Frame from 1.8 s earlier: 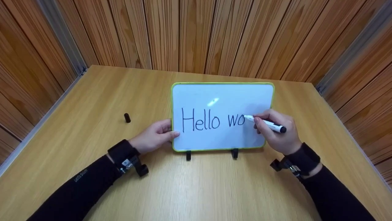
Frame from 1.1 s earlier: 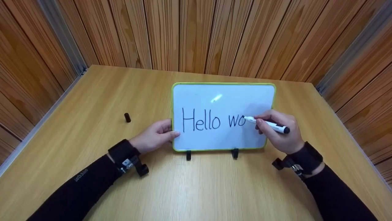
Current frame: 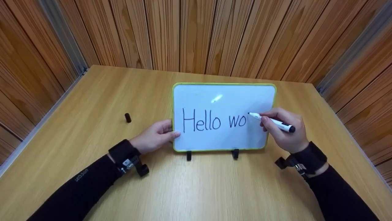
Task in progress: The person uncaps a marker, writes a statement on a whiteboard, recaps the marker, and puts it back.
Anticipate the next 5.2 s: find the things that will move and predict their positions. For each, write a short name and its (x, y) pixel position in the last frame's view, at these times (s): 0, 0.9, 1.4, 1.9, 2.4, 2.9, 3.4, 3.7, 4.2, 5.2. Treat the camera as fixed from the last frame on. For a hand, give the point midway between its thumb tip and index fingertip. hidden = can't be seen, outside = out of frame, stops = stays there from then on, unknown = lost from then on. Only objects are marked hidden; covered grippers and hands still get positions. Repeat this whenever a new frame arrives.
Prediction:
right hand: (264, 119) (265, 121) (263, 122) (262, 127) (264, 127) (265, 123) (266, 121) (267, 121) (268, 121) (272, 122)

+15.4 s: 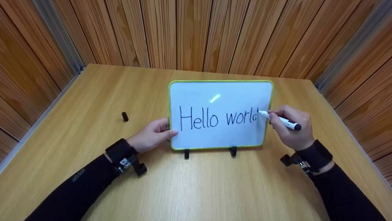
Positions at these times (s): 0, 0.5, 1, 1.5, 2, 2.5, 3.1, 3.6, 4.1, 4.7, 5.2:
white marker with black end: (280, 120) (279, 122) (278, 123) (284, 122) (288, 116) (287, 115) (286, 115) (285, 118) (284, 120) stops
right hand: (273, 116) (272, 120) (273, 122) (278, 119) (282, 112) (282, 111) (280, 111) (279, 115) (279, 118) stops

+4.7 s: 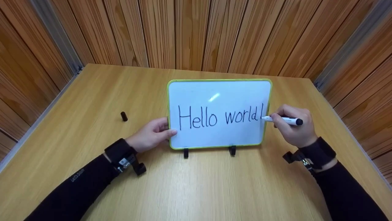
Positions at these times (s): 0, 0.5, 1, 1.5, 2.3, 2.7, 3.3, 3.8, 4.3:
white marker with black end: (282, 120) (283, 121) (282, 121) (282, 121) (280, 119) (274, 120) (258, 119) (234, 119) (206, 125)
left hand: (182, 126) (182, 125) (182, 126) (182, 126) (182, 124) (181, 125) (163, 121) (138, 103) (131, 110)
right hand: (277, 118) (277, 119) (277, 120) (277, 119) (274, 117) (267, 118) (251, 117) (228, 118) (200, 124)

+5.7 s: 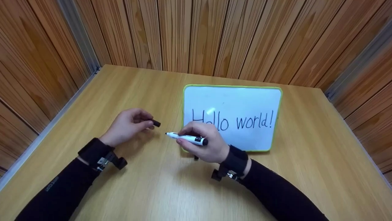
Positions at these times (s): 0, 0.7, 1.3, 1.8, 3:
white marker with black end: (187, 138) (198, 138) (211, 136) (220, 130) hidden
black marker cap: (156, 123) (172, 131) (184, 132) (194, 129) hidden
left hand: (154, 123) (171, 130) (183, 132) (194, 128) unknown
right hand: (182, 140) (193, 139) (204, 138) (215, 131) unknown

